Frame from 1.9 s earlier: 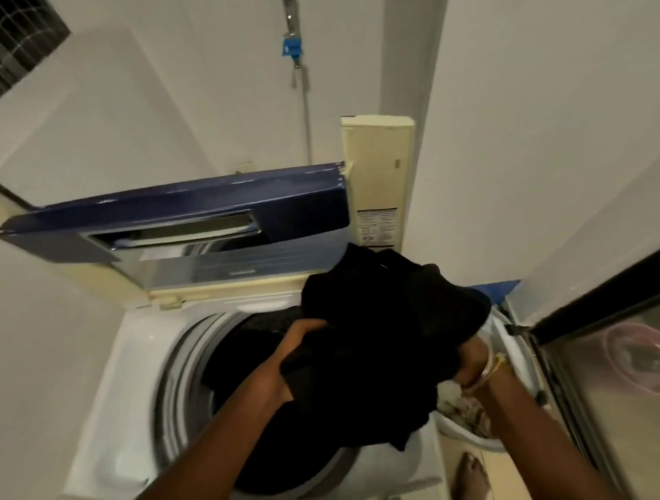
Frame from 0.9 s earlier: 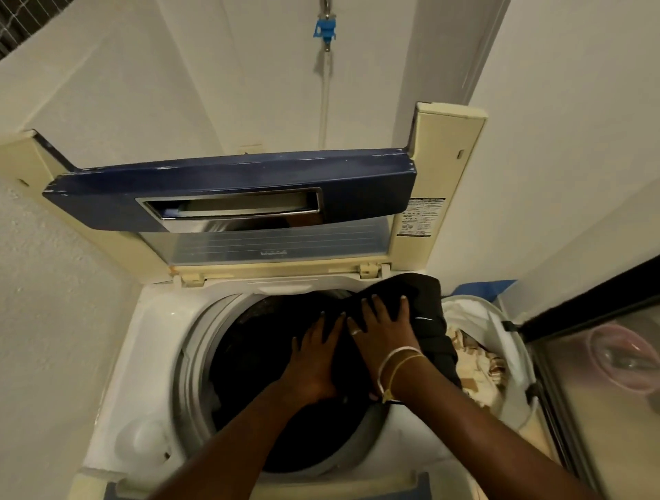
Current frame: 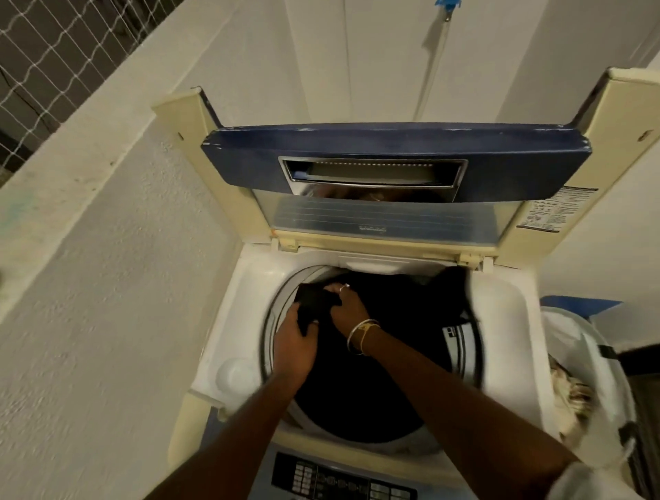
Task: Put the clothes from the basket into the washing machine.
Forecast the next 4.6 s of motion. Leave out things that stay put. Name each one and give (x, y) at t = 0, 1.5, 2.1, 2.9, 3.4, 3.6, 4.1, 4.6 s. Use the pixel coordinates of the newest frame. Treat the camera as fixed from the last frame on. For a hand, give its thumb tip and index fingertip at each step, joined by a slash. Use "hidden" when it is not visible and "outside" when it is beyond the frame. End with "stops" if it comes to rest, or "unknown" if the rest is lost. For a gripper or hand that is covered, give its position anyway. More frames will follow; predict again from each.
black garment: (376, 320) hidden hidden (324, 325) stops
cream cloth with brown pattern: (569, 397) (569, 397) (533, 376) outside (645, 338) (536, 312) (486, 327) (450, 338)
left hand: (312, 324)/(307, 303) (585, 357)/(582, 359) (532, 391)/(519, 372) outside outside (510, 291)/(519, 263) unknown
right hand: (327, 313)/(320, 298) (587, 361)/(581, 361) (534, 391)/(534, 386) outside (606, 391)/(612, 364) (591, 351)/(603, 326) unknown

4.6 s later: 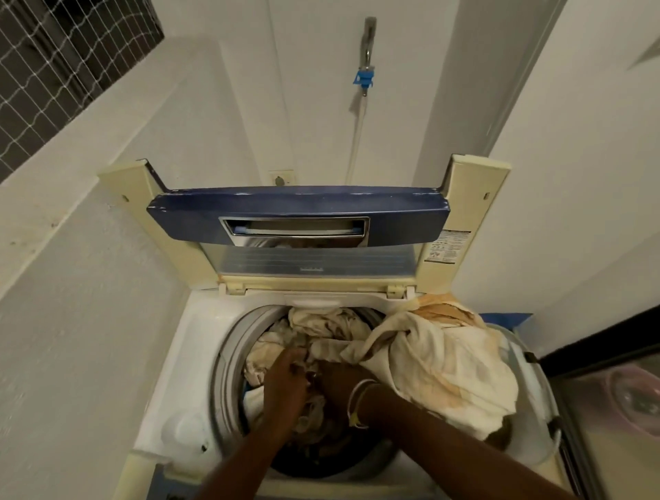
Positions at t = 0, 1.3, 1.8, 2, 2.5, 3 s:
cream cloth with brown pattern: (387, 361) (306, 381) (311, 375) (313, 373) (318, 368) (318, 368)
left hand: (300, 359)/(307, 350) (276, 384)/(255, 349) unknown
right hand: (321, 397)/(317, 375) (276, 384)/(282, 328) unknown

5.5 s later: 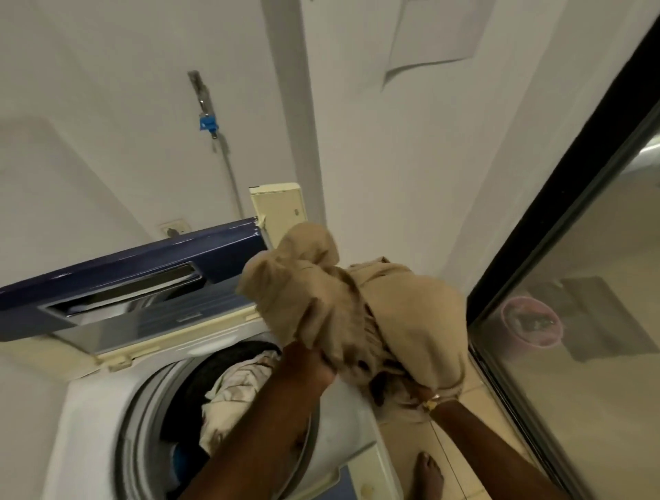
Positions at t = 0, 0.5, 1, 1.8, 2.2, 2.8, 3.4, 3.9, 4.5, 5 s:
large tan cloth: hidden hidden (294, 363) (338, 373) (342, 365) (235, 379) (253, 385) (248, 388) (261, 386) (234, 396)

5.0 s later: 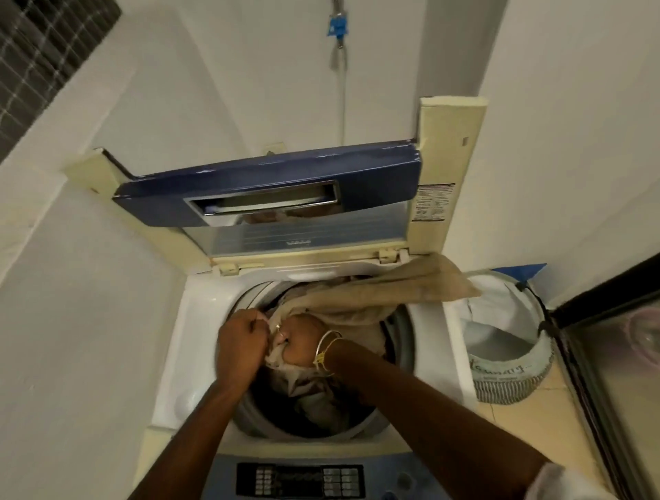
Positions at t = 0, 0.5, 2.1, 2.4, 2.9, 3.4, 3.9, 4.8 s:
large tan cloth: (330, 330) (330, 337) (314, 357) (317, 368) (315, 362) (311, 381) stops
left hand: (259, 322)/(269, 327) (349, 353)/(354, 319) (293, 369)/(288, 355) (316, 359)/(298, 328) (314, 362)/(309, 340) (337, 356)/(326, 320) (477, 417)/(477, 375) outside/(402, 484)
right hand: (282, 366)/(288, 361) (307, 399)/(305, 386) (330, 335)/(338, 316) (325, 350)/(329, 323) (330, 365)/(337, 335) (348, 367)/(352, 329) (485, 426)/(490, 378) outside

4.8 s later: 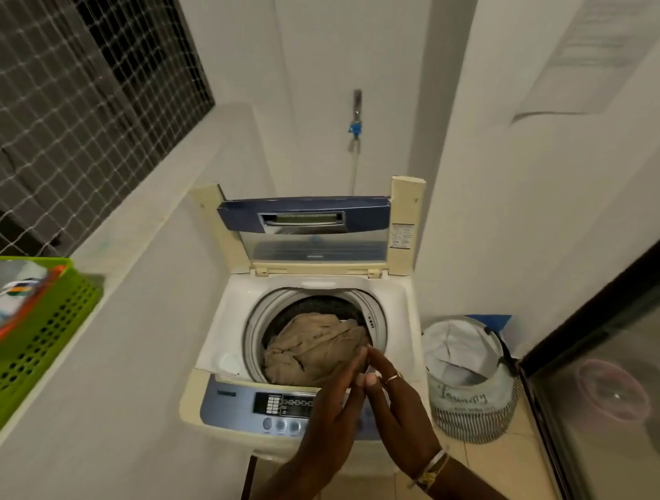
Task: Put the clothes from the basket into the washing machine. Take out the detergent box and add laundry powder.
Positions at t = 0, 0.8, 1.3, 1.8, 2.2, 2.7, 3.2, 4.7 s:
white detergent drawer: (317, 283) (317, 283) (317, 283) (318, 285) (317, 288) (316, 289) (312, 290) (94, 233)
left hand: (361, 376)/(363, 349) (292, 302)/(294, 293) (308, 292)/(313, 292) (300, 282)/(311, 291) (296, 290)/(304, 294) (295, 297)/(297, 293) (295, 287)/(295, 292) (119, 251)/(86, 247)
right hand: (363, 375)/(360, 347) (293, 301)/(295, 299) (332, 292)/(324, 292) (333, 291)/(325, 292) (337, 291)/(330, 297) (332, 294)/(328, 298) (330, 284)/(331, 301) (136, 213)/(144, 214)

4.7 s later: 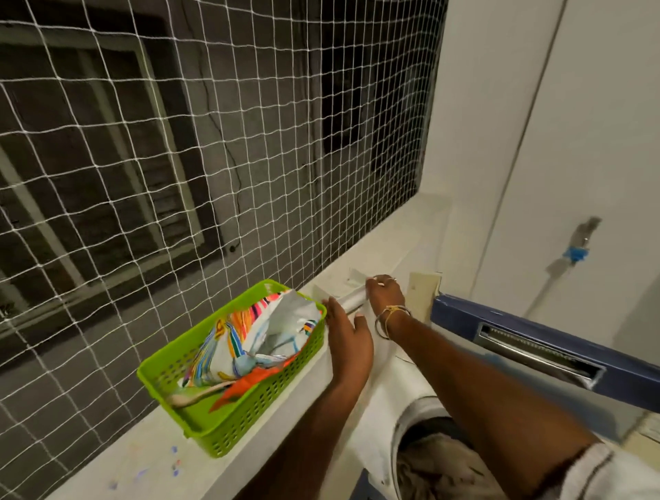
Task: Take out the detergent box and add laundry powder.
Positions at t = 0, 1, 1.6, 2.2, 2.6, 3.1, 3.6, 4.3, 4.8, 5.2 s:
metal spoon: hidden hidden hidden hidden hidden hidden hidden hidden (297, 322) (322, 307)
left hand: (357, 313)/(330, 297) (398, 288)/(398, 274) (329, 246)/(338, 248) (294, 276)/(309, 277) (298, 277)/(313, 279) (294, 273)/(309, 276) (290, 272)/(306, 275) (289, 269)/(306, 271) (287, 260)/(304, 261) (311, 246)/(322, 251)
right hand: (369, 280)/(369, 280) (404, 280)/(396, 277) (334, 263)/(332, 264) (298, 312)/(305, 312) (308, 321)/(307, 319) (290, 320)/(288, 324) (277, 316)/(283, 320) (276, 317)/(275, 317) (321, 308)/(310, 307) (354, 292)/(346, 289)

